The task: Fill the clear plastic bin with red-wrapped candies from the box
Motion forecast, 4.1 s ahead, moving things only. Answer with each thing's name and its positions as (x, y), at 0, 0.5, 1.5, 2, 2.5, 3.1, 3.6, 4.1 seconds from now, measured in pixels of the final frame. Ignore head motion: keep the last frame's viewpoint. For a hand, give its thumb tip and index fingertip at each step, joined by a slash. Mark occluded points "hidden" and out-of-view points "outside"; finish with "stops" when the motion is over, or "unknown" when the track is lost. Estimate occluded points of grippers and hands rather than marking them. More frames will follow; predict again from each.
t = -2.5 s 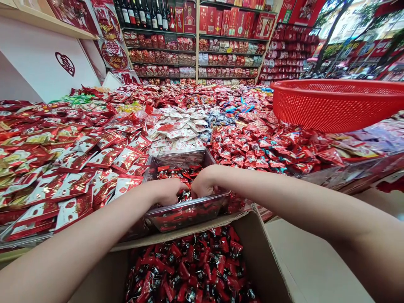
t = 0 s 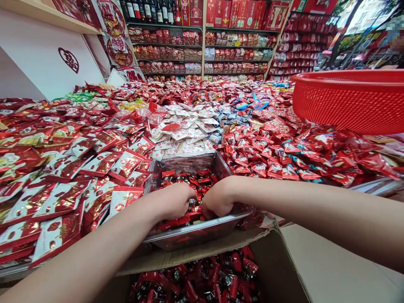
left hand: (187, 205)/(199, 206) (185, 203)/(194, 206) outside outside outside outside outside outside
right hand: (222, 219)/(216, 227) (221, 215)/(219, 222) outside outside outside outside outside outside

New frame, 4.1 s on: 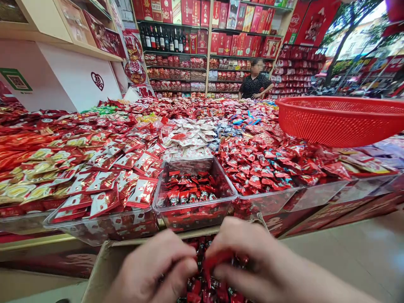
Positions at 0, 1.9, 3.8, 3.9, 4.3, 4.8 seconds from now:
small bunch of red-and-black wrapped candies: (213, 261) (199, 195) hidden hidden hidden hidden
left hand: (191, 257)/(200, 260) (194, 217)/(198, 221) (196, 221)/(194, 221) (194, 221)/(194, 221) (186, 223)/(193, 222) (180, 222)/(191, 224)
right hand: (222, 266)/(208, 265) (208, 211)/(216, 210) (215, 217)/(211, 211) (214, 217)/(211, 211) (214, 214)/(204, 206) (213, 219)/(209, 214)

